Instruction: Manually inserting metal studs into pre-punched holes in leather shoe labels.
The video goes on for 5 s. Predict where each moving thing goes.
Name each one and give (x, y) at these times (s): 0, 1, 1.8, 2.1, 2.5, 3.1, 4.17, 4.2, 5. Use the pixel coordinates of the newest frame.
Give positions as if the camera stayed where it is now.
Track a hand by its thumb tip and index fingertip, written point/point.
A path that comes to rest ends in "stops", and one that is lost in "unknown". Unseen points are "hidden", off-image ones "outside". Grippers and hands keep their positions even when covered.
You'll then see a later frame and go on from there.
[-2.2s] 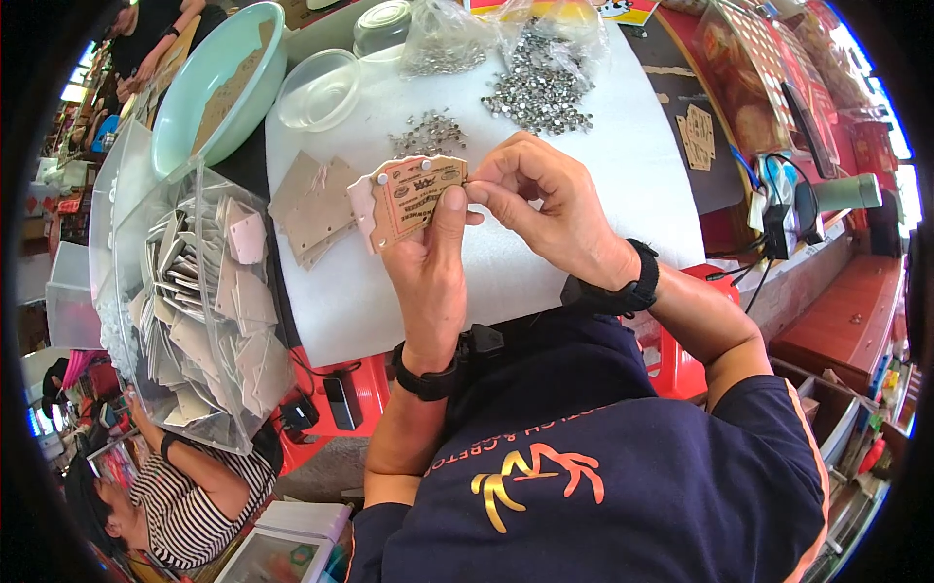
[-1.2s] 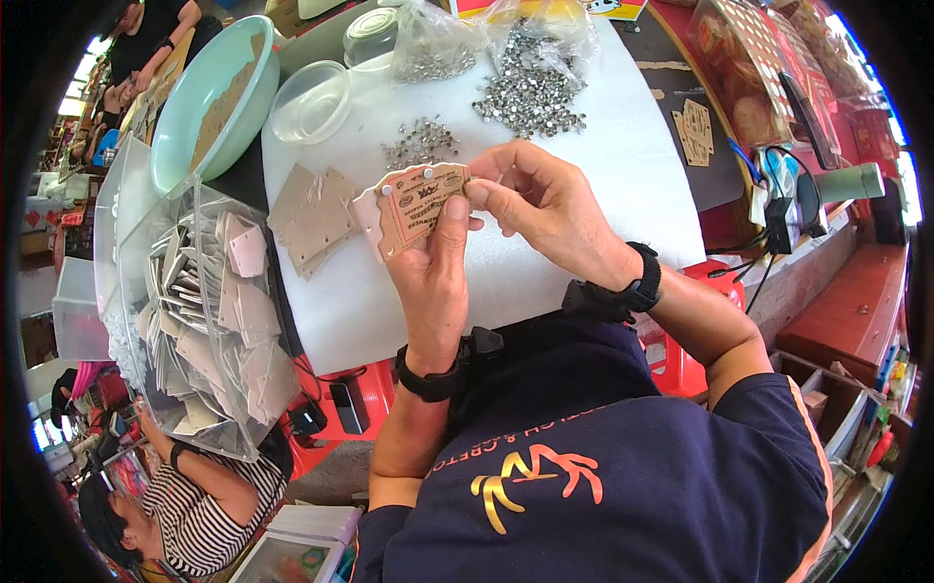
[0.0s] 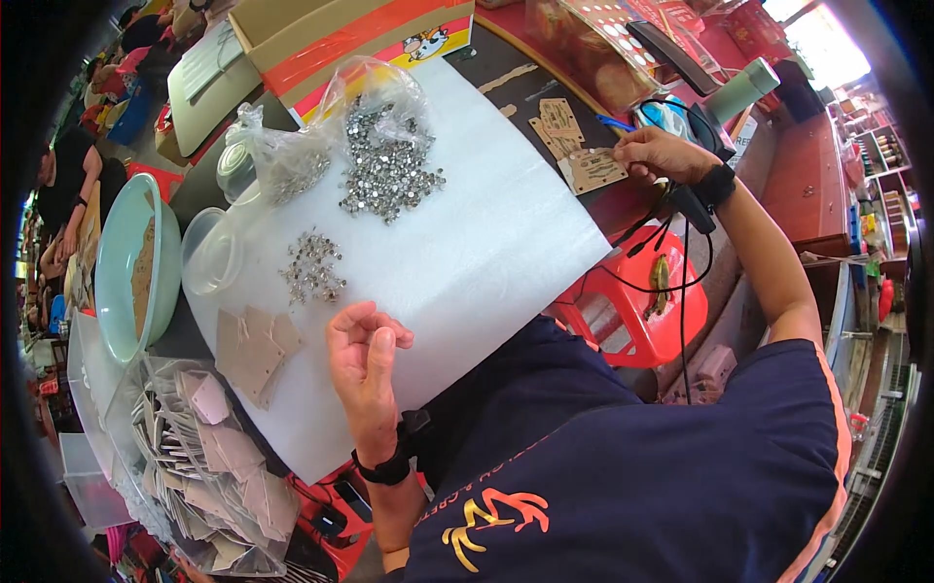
studded brown label with pale backing: (594, 169) (585, 171) (525, 53) hidden hidden hidden hidden hidden hidden
left hand: (383, 329)/(374, 303) (372, 330)/(367, 309) (370, 328)/(367, 310) (343, 372)/(349, 356) (356, 489)/(375, 479) (436, 435)/(445, 432) (410, 400)/(409, 394) (406, 396)/(406, 390) (393, 390)/(389, 382)
right hand: (616, 152)/(619, 162) (611, 157)/(614, 160) (552, 20)/(555, 31) outside (568, 384)/(575, 389) (595, 338)/(603, 337) (560, 327)/(555, 322) (557, 324)/(552, 319) (521, 306)/(517, 303)

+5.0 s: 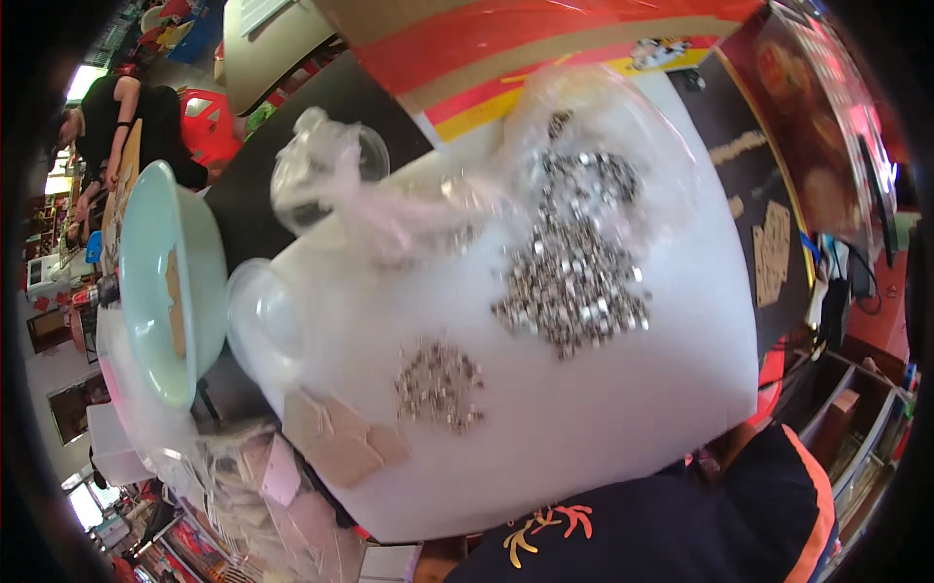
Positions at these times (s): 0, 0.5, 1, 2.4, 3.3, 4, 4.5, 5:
brown printed leather label: (776, 245) (776, 245) (776, 245) (750, 207) (770, 226) (499, 534) (417, 530) (401, 542)
plain grey-beige backing piece: hidden hidden hidden hidden hidden (363, 560) (317, 452) (380, 548)
left hand: (465, 405)/(461, 392) (468, 432)/(460, 416) (470, 422)/(477, 409) (559, 520)/(575, 491) (519, 496)/(537, 472) (493, 558)/(513, 530) (413, 550)/(416, 528) (402, 565)/(401, 539)
right hand: (613, 339)/(609, 333) (622, 356)/(619, 348) (655, 473)/(656, 456) (753, 230)/(757, 194) (796, 222)/(786, 208) (490, 561)/(493, 528) (374, 435)/(341, 400) (411, 537)/(377, 476)

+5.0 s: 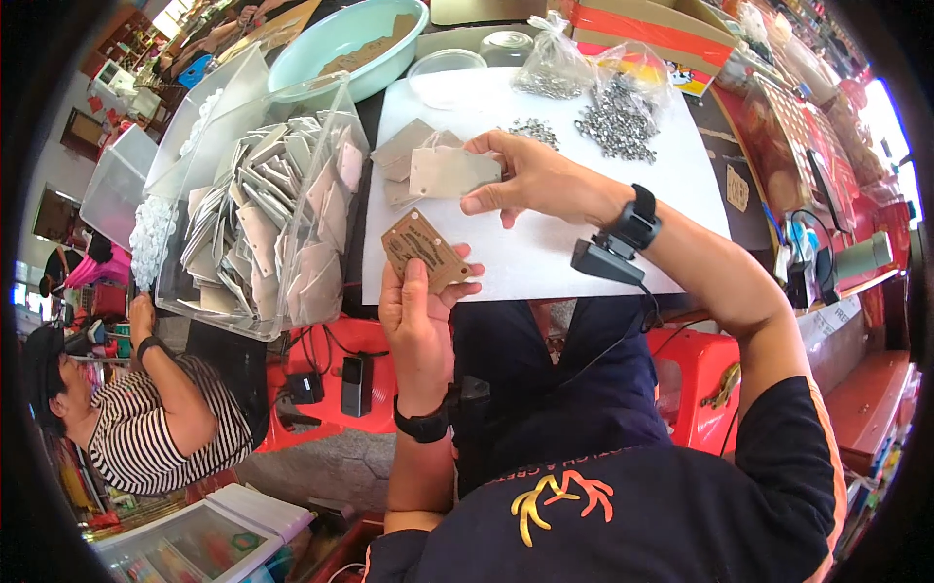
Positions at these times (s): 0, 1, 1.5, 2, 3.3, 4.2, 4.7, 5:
brown printed leather label: (423, 252) (513, 229) (538, 241) (512, 217) (588, 213) (568, 226) (584, 240) (593, 236)
plain grey-beige backing piece: (451, 172) (597, 214) (609, 226) (589, 220) (556, 211) (568, 235) (587, 248) (590, 254)
left hand: (415, 263)/(434, 236) (498, 236)/(504, 197) (517, 247)/(527, 210) (495, 228)/(500, 187) (553, 244)/(557, 225) (550, 237)/(545, 216) (567, 230)/(567, 198) (564, 220)/(566, 192)
right hand: (464, 208)/(461, 165) (601, 232)/(597, 216) (619, 243)/(626, 223) (608, 223)/(598, 219) (613, 233)/(617, 241) (594, 245)/(607, 251) (611, 205)/(601, 221) (599, 206)/(587, 215)

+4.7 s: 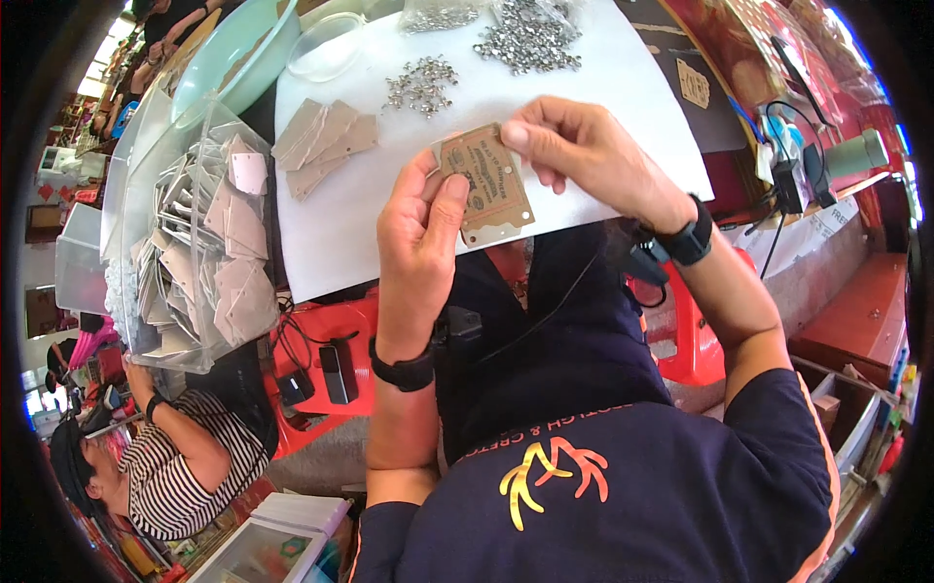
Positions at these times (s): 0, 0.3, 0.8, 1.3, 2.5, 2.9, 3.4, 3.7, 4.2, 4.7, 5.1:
brown printed leather label: (486, 181) (494, 174) (485, 161) (505, 136) (524, 121) (526, 108) (516, 86) (506, 122) (474, 136) (476, 141) (487, 169)
plain grey-beige backing piece: (476, 194) (480, 200) (475, 162) (470, 161) (469, 161) (470, 155) (472, 146) (457, 129) (451, 119) (462, 144) (476, 168)
left hand: (460, 175)/(459, 138) (453, 164)/(456, 130) (468, 173)/(464, 150) (434, 171)/(473, 142) (447, 183)/(460, 140) (430, 175)/(457, 133) (427, 170)/(456, 135) (426, 164)/(446, 133) (424, 170)/(450, 139) (433, 176)/(452, 150) (434, 170)/(472, 150)
right hand: (508, 131)/(511, 152) (490, 136)/(489, 149) (508, 145)/(492, 113) (525, 121)/(518, 103) (551, 99)/(537, 99) (562, 89)/(545, 87) (553, 101)/(545, 106) (518, 145)/(506, 164) (485, 165)/(480, 192) (484, 173)/(495, 215) (505, 126)/(486, 93)

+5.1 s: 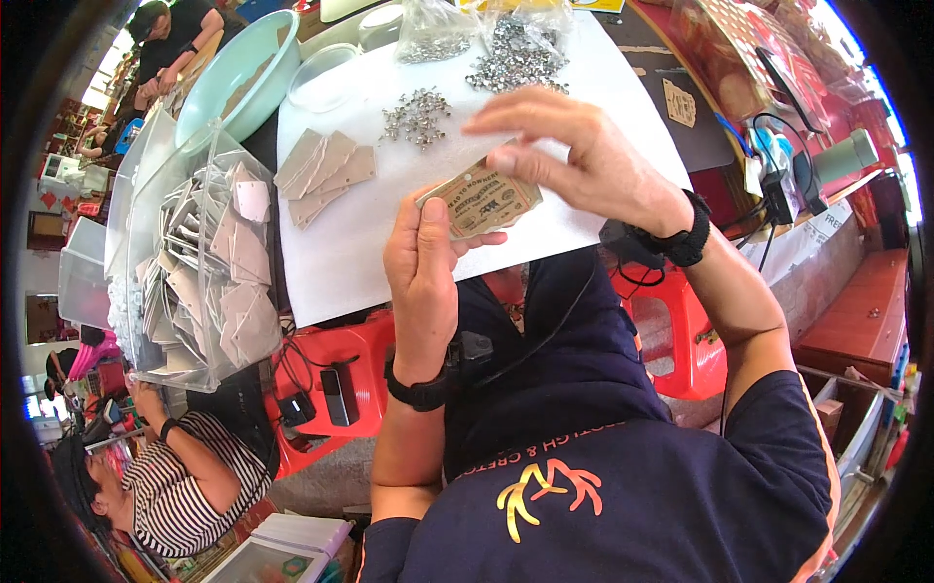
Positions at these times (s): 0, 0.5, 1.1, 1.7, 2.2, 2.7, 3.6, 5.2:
brown printed leather label: (480, 200) (473, 208) (473, 201) (478, 188) (482, 188) (503, 176) (484, 186) (463, 199)
plain grey-beige backing piece: (470, 198) (460, 204) (466, 203) (469, 191) (466, 182) (471, 203) (470, 182) (443, 198)
left hand: (430, 201)/(466, 181) (433, 204)/(461, 185) (465, 207)/(468, 186) (469, 208)/(477, 188) (455, 205)/(470, 183) (451, 206)/(484, 179) (444, 202)/(469, 168) (421, 202)/(455, 184)
right hand: (495, 159)/(478, 127) (489, 185)/(481, 164) (486, 176)/(483, 185) (500, 132)/(484, 144) (507, 155)/(493, 153) (530, 143)/(502, 145) (506, 157)/(499, 142) (476, 186)/(460, 140)

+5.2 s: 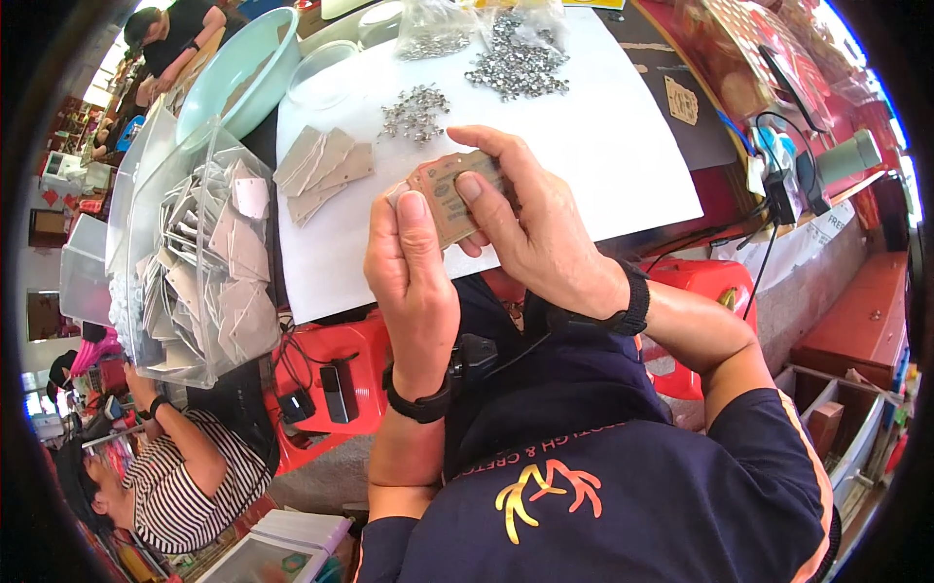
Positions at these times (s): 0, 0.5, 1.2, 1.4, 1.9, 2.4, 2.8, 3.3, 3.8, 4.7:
brown printed leather label: (458, 197) (441, 204) (450, 202) (450, 202) (452, 203) (442, 210) (429, 232) (433, 232) (433, 232) (453, 217)
plain grey-beige backing piece: (438, 195) (420, 208) (424, 203) (425, 204) (430, 203) (426, 209) (411, 233) (414, 231) (414, 230) (431, 215)
left hand: (415, 199)/(450, 181) (409, 195)/(427, 177) (413, 191)/(420, 179) (409, 191)/(412, 184) (410, 191)/(413, 183) (411, 204)/(418, 193) (397, 228)/(404, 215) (404, 224)/(409, 210) (403, 223)/(411, 209) (420, 205)/(433, 193)
right hand: (471, 184)/(456, 137) (453, 199)/(447, 155) (474, 163)/(464, 198) (475, 163)/(462, 202) (472, 169)/(465, 206) (467, 182)/(465, 205) (442, 188)/(467, 214) (437, 144)/(436, 142) (437, 133)/(441, 128) (521, 142)/(525, 141)

